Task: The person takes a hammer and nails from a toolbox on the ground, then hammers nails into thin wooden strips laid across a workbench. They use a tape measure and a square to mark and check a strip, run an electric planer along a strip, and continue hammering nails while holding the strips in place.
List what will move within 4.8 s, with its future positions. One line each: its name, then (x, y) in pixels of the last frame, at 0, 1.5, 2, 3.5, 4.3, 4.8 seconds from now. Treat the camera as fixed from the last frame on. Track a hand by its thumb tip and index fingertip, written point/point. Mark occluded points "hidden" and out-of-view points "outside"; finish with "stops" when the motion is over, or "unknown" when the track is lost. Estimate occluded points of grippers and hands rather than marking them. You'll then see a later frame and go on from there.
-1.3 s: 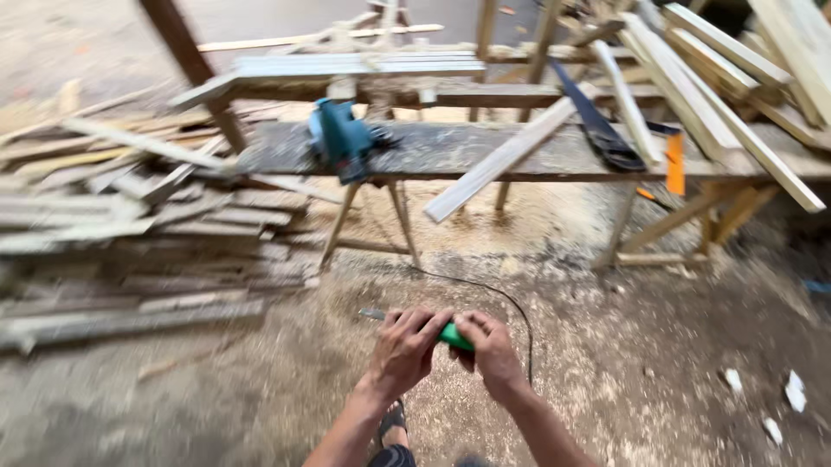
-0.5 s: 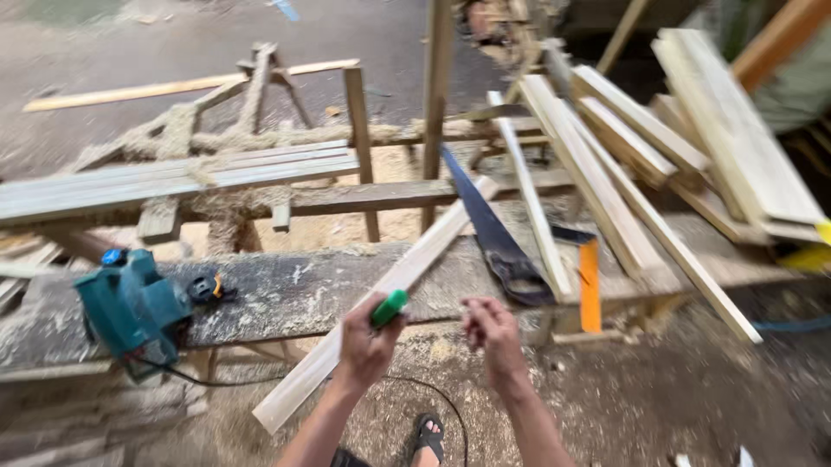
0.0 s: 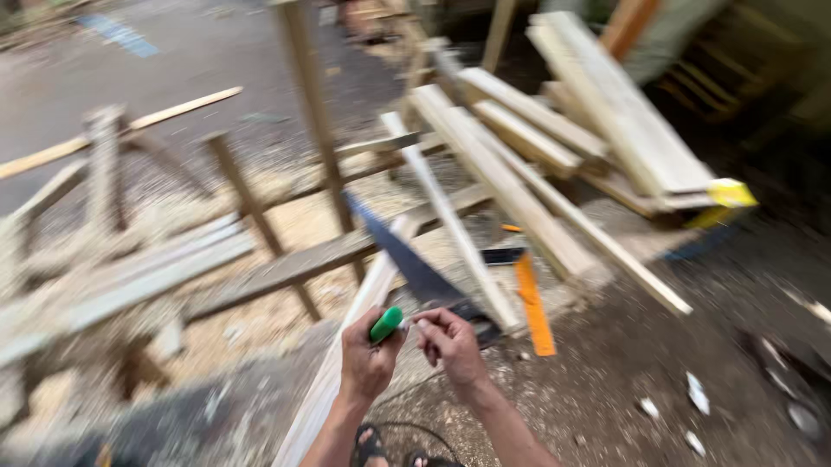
green-handled chisel: (382, 330) outside outside hidden hidden hidden
left hand: (401, 326)/(394, 332) outside outside unknown
right hand: (424, 323)/(414, 322) outside outside unknown

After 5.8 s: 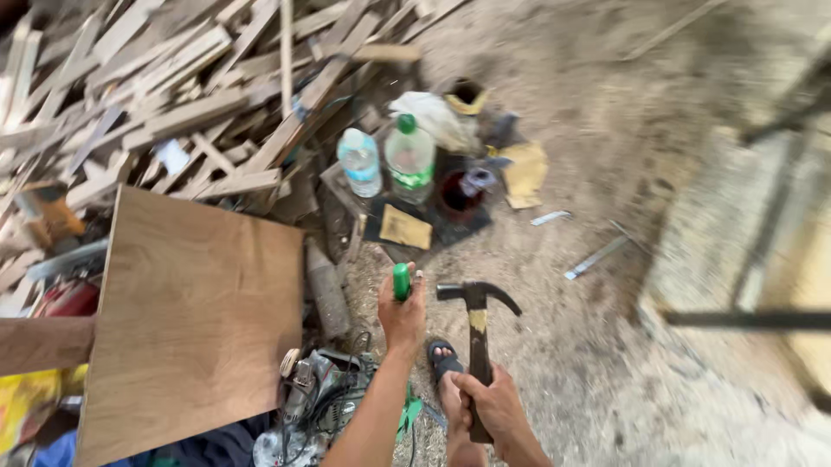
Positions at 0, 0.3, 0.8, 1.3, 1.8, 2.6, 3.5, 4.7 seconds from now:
green-handled chisel: (401, 285) (460, 445) outside outside hidden hidden hidden hidden
claw hammer: (478, 340) outside outside outside hidden hidden hidden hidden
left hand: (422, 277)/(413, 264) (489, 448)/(488, 423) outside outside unknown
right hand: (457, 373)/(469, 379) outside outside outside outside unknown

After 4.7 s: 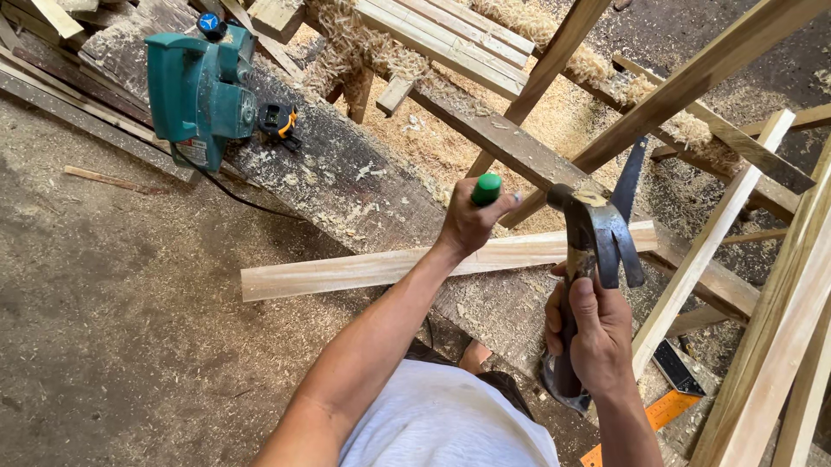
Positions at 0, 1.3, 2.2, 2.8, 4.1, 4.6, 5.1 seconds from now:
green-handled chisel: (484, 195) (494, 205) (499, 228) (414, 209) (458, 199) stops
claw hammer: (582, 266) (568, 210) (579, 227) (522, 289) stops
left hand: (520, 197)/(499, 216) (521, 211)/(509, 219) (510, 215)/(500, 227) (421, 189)/(410, 200) (486, 202)/(475, 215) stops
right hand: (584, 281)/(554, 273) (554, 247)/(554, 226) (567, 245)/(581, 208) (514, 276)/(509, 290) (517, 270)/(515, 287) stops

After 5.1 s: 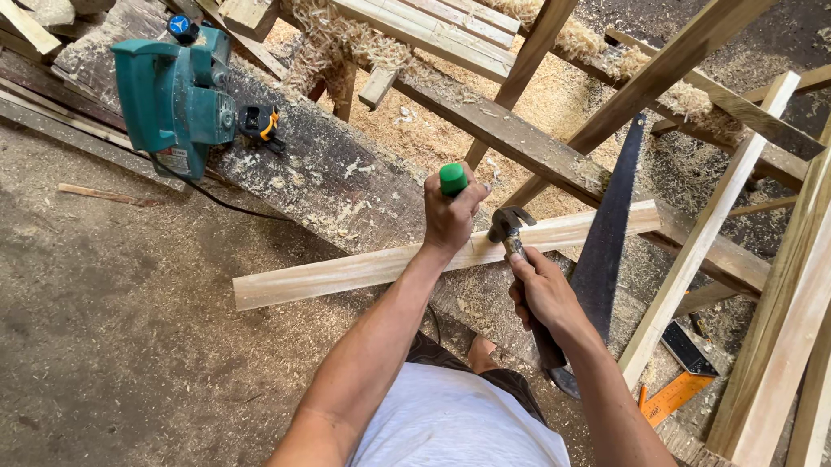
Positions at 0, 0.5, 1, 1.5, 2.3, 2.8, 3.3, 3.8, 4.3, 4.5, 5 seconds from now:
green-handled chisel: (453, 184) (489, 200) (484, 203) (480, 201) (463, 170) (468, 180) (467, 189) (461, 197) (473, 216) (477, 223) (482, 221)
claw hammer: (523, 272) (577, 227) (596, 204) (633, 194) (564, 209) (556, 187) (549, 180) (530, 163) (514, 189) (558, 194) (548, 232)
left hand: (482, 186)/(476, 202) (516, 201)/(501, 215) (509, 197)/(496, 213) (503, 198)/(488, 212) (490, 177)/(482, 189) (491, 188)/(477, 202) (495, 196)/(479, 209) (495, 202)/(485, 210) (504, 225)/(496, 215) (494, 216)/(497, 234) (502, 229)/(488, 236)
right hand: (516, 257)/(518, 277) (565, 245)/(565, 220) (588, 244)/(600, 207) (595, 224)/(603, 182) (555, 228)/(562, 190) (550, 202)/(547, 165) (542, 198)/(547, 159) (531, 192)/(534, 139) (510, 213)/(513, 165) (546, 222)/(550, 172) (543, 240)/(545, 232)

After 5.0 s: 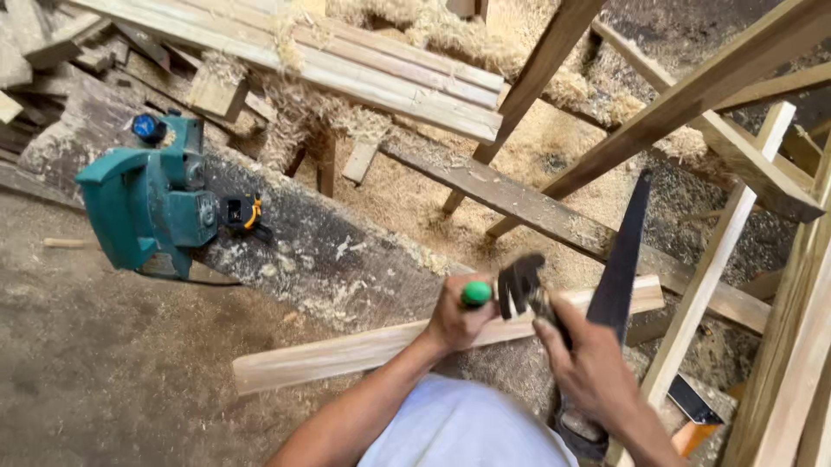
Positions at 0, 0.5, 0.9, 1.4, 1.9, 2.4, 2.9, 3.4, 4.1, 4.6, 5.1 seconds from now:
green-handled chisel: (475, 294) (435, 259) (460, 288) (464, 275) (466, 279) (470, 290) (474, 301) (386, 269) (465, 289) (388, 239) (501, 312)
claw hammer: (543, 309) (523, 334) (524, 341) (537, 327) (550, 313) (516, 310) (537, 325) (528, 345) (556, 323) (563, 319) (571, 368)
left hand: (496, 303)/(483, 309) (454, 257)/(445, 260) (486, 301)/(480, 304) (486, 288)/(480, 295) (484, 289)/(481, 298) (498, 289)/(494, 289) (512, 303)/(497, 304) (392, 248)/(387, 258) (492, 298)/(477, 304) (412, 222)/(419, 237) (524, 302)/(525, 290)
right hand: (538, 322)/(540, 305) (527, 354)/(529, 317) (527, 365)/(531, 333) (532, 343)/(534, 314) (544, 328)/(553, 293) (523, 341)/(514, 284) (533, 359)/(535, 301) (531, 354)/(531, 330) (558, 339)/(560, 301) (557, 337)/(557, 321) (562, 345)/(556, 355)

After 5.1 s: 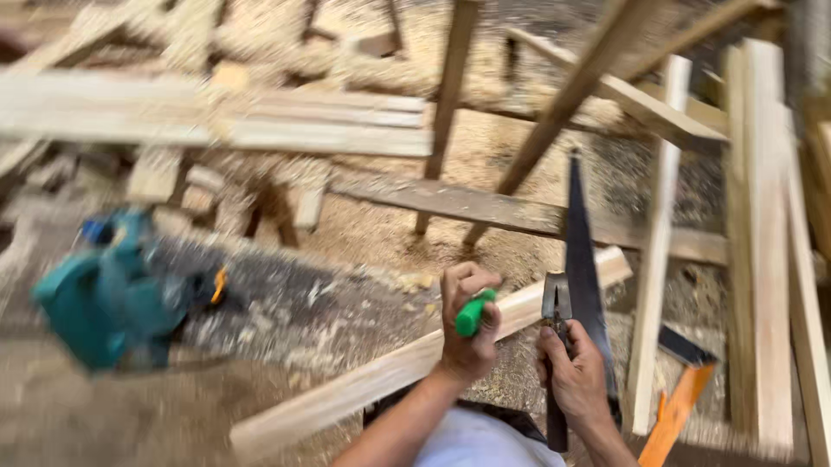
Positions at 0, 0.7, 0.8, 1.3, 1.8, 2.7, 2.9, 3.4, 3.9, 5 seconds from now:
green-handled chisel: (473, 313) (712, 363) (737, 357) (830, 392) (809, 408) (768, 437) (768, 437) (768, 437) (768, 437) hidden
claw hammer: (557, 348) (764, 394) (776, 395) (781, 403) stops
pale notched wooden plank: (435, 352) (435, 352) (435, 352) (435, 352) (435, 352) (426, 344) (427, 357) (440, 344) (462, 327) (429, 285)
left hand: (487, 298)/(488, 286) (722, 388)/(729, 372) (744, 377)/(748, 363) (776, 427)/(782, 404) (726, 380)/(718, 382) (463, 340)/(439, 307) (455, 353)/(428, 317) (458, 341)/(428, 320) (473, 343)/(434, 312) (446, 243)/(429, 237)
right hand: (543, 328)/(541, 340) (742, 396)/(758, 392) (761, 397)/(782, 390) (819, 407)/(814, 405) (801, 393)/(815, 381) (562, 374)/(575, 371) (552, 373)/(570, 371) (607, 356)/(650, 353) (592, 355)/(619, 337) (418, 379)/(467, 312)

